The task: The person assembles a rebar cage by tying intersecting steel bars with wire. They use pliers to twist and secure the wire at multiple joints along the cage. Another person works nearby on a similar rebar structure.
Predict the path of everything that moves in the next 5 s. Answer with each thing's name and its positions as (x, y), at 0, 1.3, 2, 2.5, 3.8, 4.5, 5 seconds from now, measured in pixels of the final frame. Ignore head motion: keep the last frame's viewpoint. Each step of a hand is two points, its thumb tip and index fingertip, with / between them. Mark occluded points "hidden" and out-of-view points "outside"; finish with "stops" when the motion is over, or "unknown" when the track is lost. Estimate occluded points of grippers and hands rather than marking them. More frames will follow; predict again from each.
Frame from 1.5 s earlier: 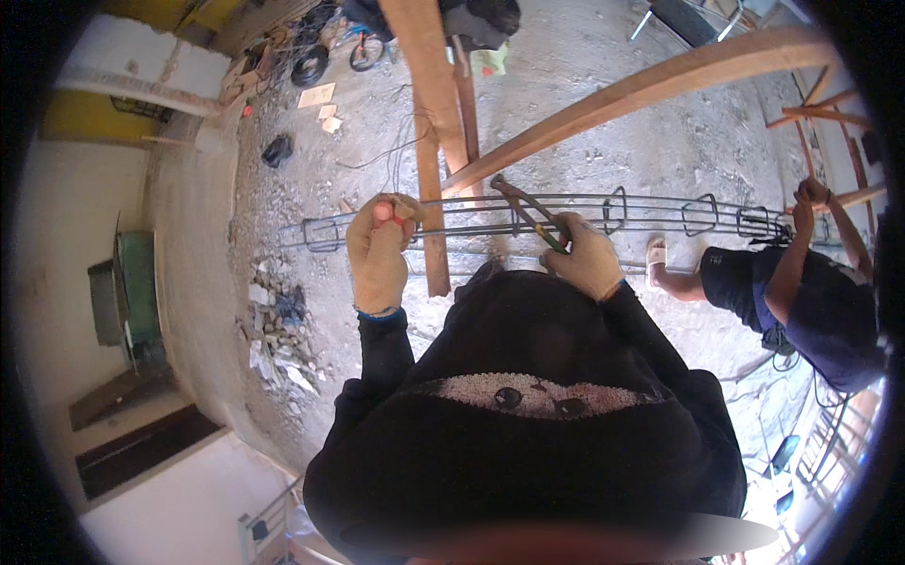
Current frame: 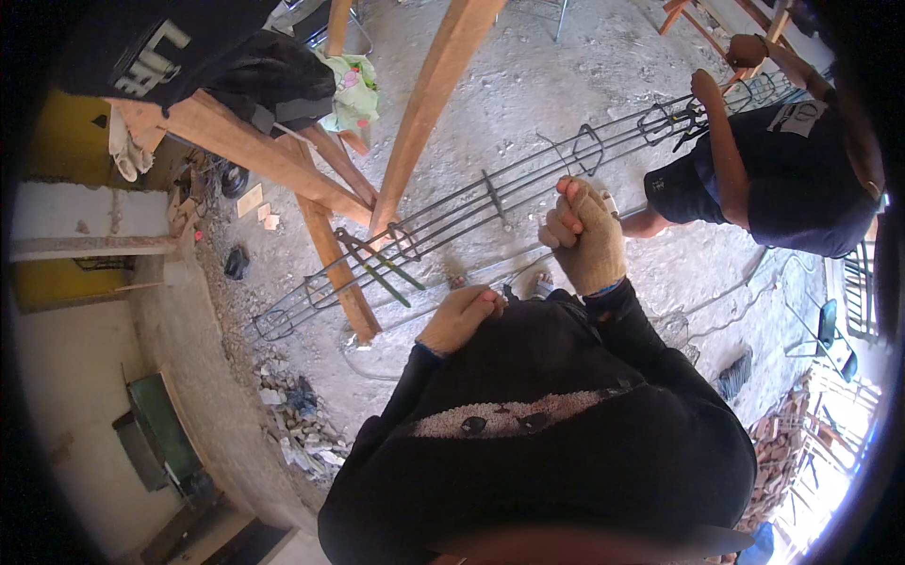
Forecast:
thin tie wire: (561, 161) (572, 185) (541, 179) (542, 179) (539, 188) (522, 184) (591, 184)
left hand: (490, 302)/(495, 307) (537, 161)/(550, 189) (522, 188)/(516, 166) (508, 180)/(502, 166) (487, 193)/(486, 168) (491, 188)/(489, 168) (482, 186)/(479, 164)
right hand: (579, 182)/(560, 186) (582, 213)/(580, 191) (567, 194)/(558, 197) (573, 192)/(563, 200) (556, 195)/(551, 200) (545, 190)/(541, 196) (600, 204)/(596, 204)

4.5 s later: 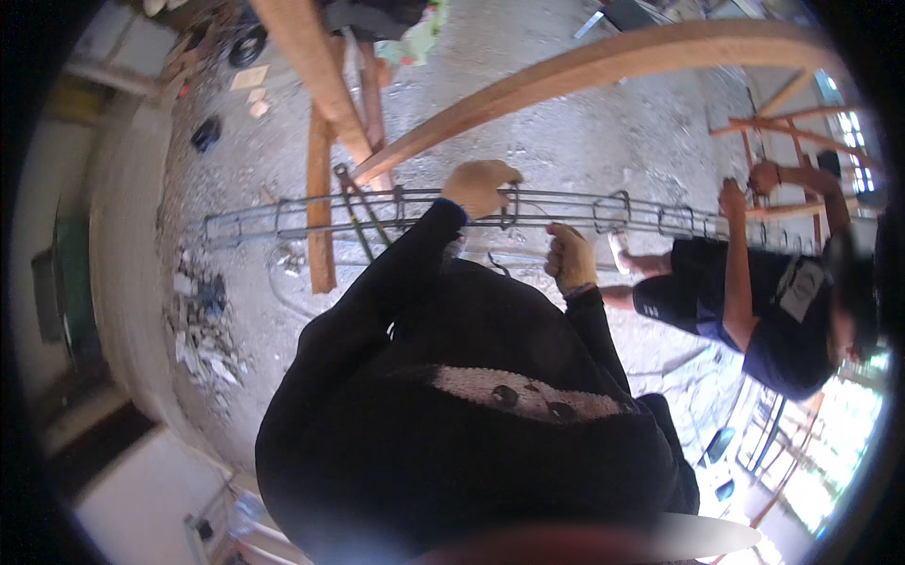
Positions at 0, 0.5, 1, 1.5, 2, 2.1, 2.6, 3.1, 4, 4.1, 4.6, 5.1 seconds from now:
thin tie wire: (539, 210) (597, 243) (601, 264) (608, 243) (527, 225) (514, 222) (522, 231) (518, 240) (524, 227) (528, 205) (513, 193) (511, 196)
left hand: (509, 199)/(517, 179) (504, 193)/(512, 171) (578, 242)/(586, 216) (596, 229)/(592, 202) (518, 233)/(512, 219) (508, 223)/(500, 209) (535, 242)/(526, 243) (522, 254)/(518, 250) (517, 236)/(505, 232) (512, 221)/(502, 220) (514, 221)/(507, 221) (507, 210)/(501, 204)
right hand: (556, 228)/(549, 230) (595, 264)/(591, 262) (618, 278)/(615, 274) (624, 244)/(612, 247) (539, 213)/(530, 218) (530, 209)/(521, 213) (523, 218)/(515, 210) (515, 239)/(515, 220) (535, 211)/(533, 216) (542, 193)/(542, 190) (508, 189)/(517, 197) (509, 190)/(514, 197)

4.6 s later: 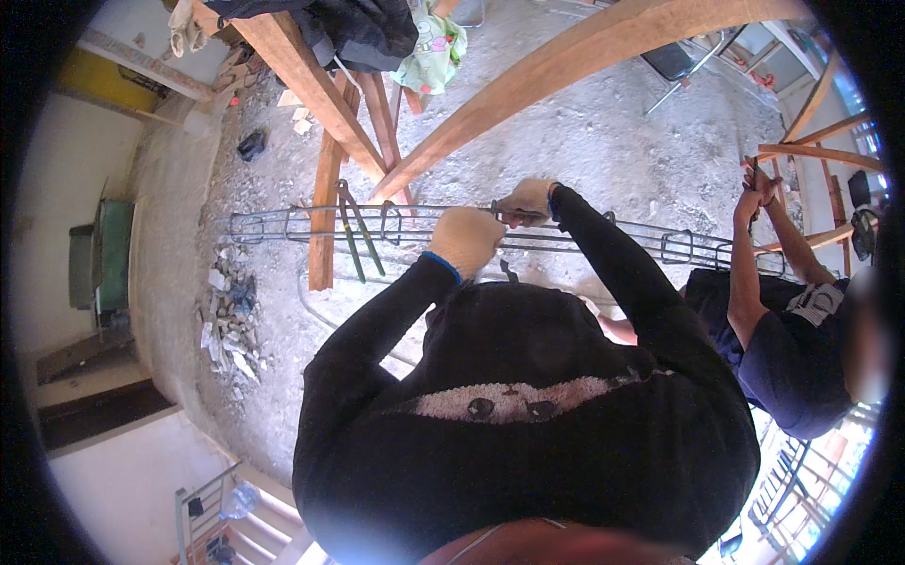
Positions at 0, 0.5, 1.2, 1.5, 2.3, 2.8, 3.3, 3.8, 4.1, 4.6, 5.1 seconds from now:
thin tie wire: (499, 213) (495, 216) (486, 208) (488, 196) (489, 202) (491, 208) (493, 205) (497, 205) (498, 191) stops
left hand: (491, 239)/(486, 239) (481, 226)/(478, 222) (468, 216)/(464, 213) (475, 179)/(470, 179) (474, 196)/(467, 198) (476, 205)/(469, 202) (480, 191)/(477, 192) (486, 210)/(480, 208) (490, 185)/(489, 182) (493, 187)/(489, 187) (487, 180)/(478, 166)
right hand: (500, 211)/(511, 219) (500, 211)/(506, 219) (502, 203)/(504, 199) (505, 202)/(504, 199) (507, 204)/(505, 200) (504, 207)/(501, 202) (508, 203)/(509, 202) (504, 193)/(509, 192) (506, 190)/(510, 189) (503, 197)/(505, 195) (502, 200)/(505, 196)

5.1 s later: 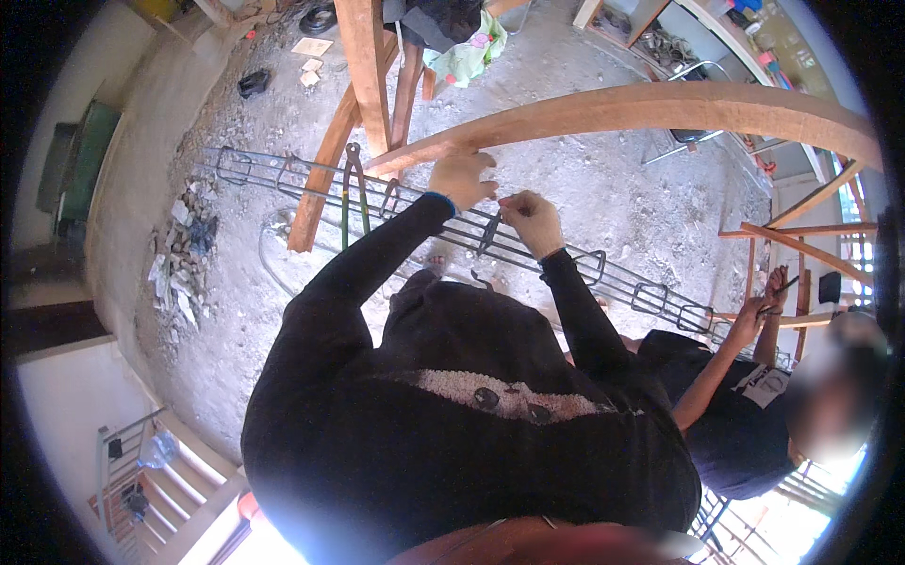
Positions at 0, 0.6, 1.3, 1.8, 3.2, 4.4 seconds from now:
thin tie wire: (496, 202) (489, 211) (482, 213) (474, 217) (489, 215) (493, 215)
left hand: (497, 187)/(491, 170) (464, 216)/(449, 187) (465, 208)/(456, 171) (455, 233)/(457, 223) (467, 250)/(479, 228) (459, 174)/(463, 196)

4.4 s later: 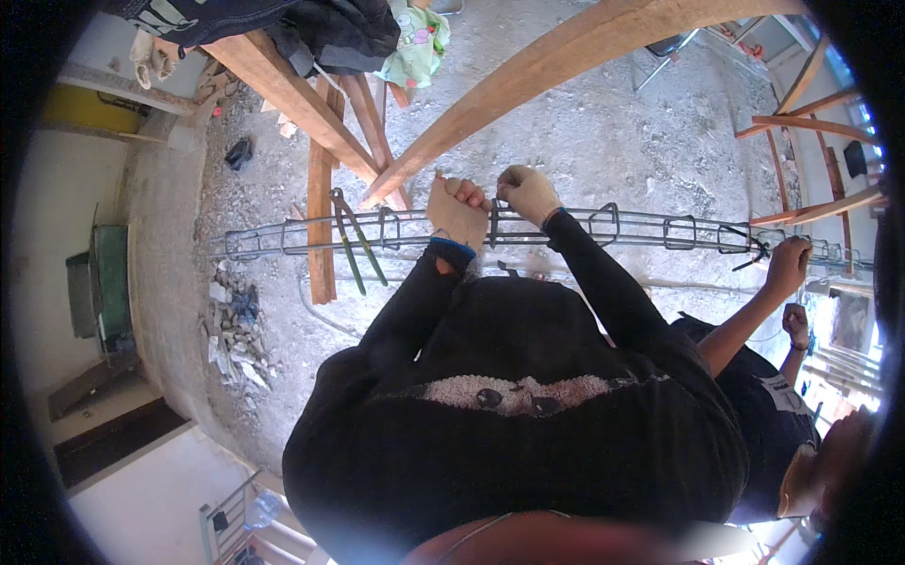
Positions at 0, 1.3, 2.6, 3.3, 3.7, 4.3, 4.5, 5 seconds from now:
green-handled pliers: (353, 237) (353, 237) (353, 237) (353, 237) (353, 237) (353, 237) (353, 237) (387, 220)
thin tie wire: (491, 201) (498, 130) (504, 146) (493, 168) (493, 175) (497, 164) (510, 181) (475, 167)
left hand: (442, 174)/(453, 195) (521, 138)/(525, 150) (491, 188)/(485, 186) (498, 193)/(491, 185) (503, 192)/(494, 189) (483, 194)/(448, 173) (388, 232)/(336, 246) (396, 253)/(406, 254)
right hand: (503, 187)/(502, 185) (510, 190)/(504, 185) (511, 182)/(513, 180) (502, 183)/(501, 179) (502, 184)/(502, 180) (521, 177)/(524, 164) (536, 185)/(536, 177) (494, 219)/(492, 200)

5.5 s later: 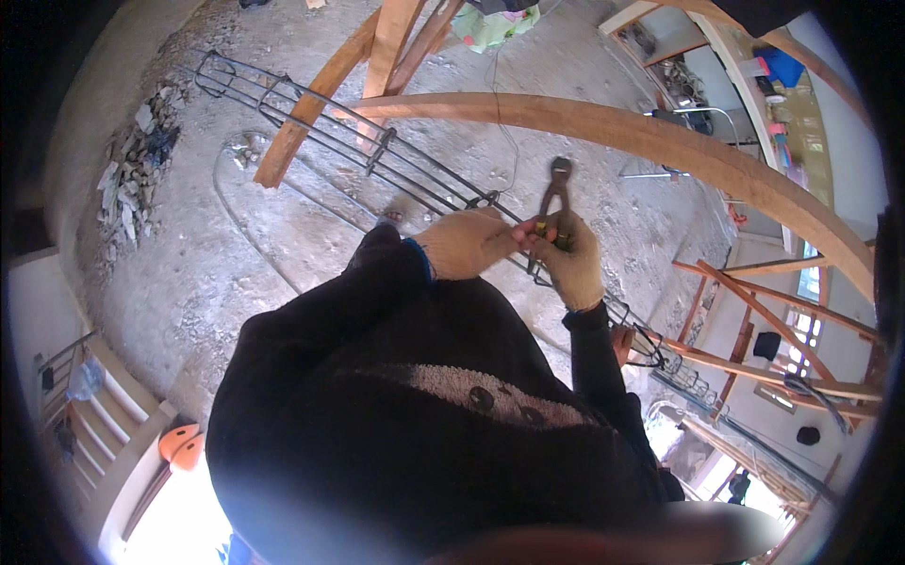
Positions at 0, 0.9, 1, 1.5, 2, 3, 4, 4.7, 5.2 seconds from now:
green-handled pliers: (553, 209) (555, 192) (550, 189) (534, 188) (535, 187) (516, 180) (516, 166) (501, 171) (504, 175)
thin tie wire: (512, 155) (519, 164) (516, 161) (522, 161) (522, 164) hidden hidden (470, 150) hidden
left hand: (517, 246)/(508, 240) (483, 209)/(492, 193) (482, 209)/(491, 194) (484, 207)/(485, 194) (485, 206)/(486, 192) (513, 185)/(499, 174) (523, 179)/(516, 182) (487, 221)/(484, 190) (518, 196)/(526, 144)
right hand: (534, 241)/(549, 237) (577, 197)/(565, 190) (574, 194)/(562, 187) (564, 181)/(559, 178) (564, 178)/(554, 172) (527, 164)/(529, 160) (546, 128)/(534, 127) (533, 119)/(542, 113) (552, 123)/(557, 123)

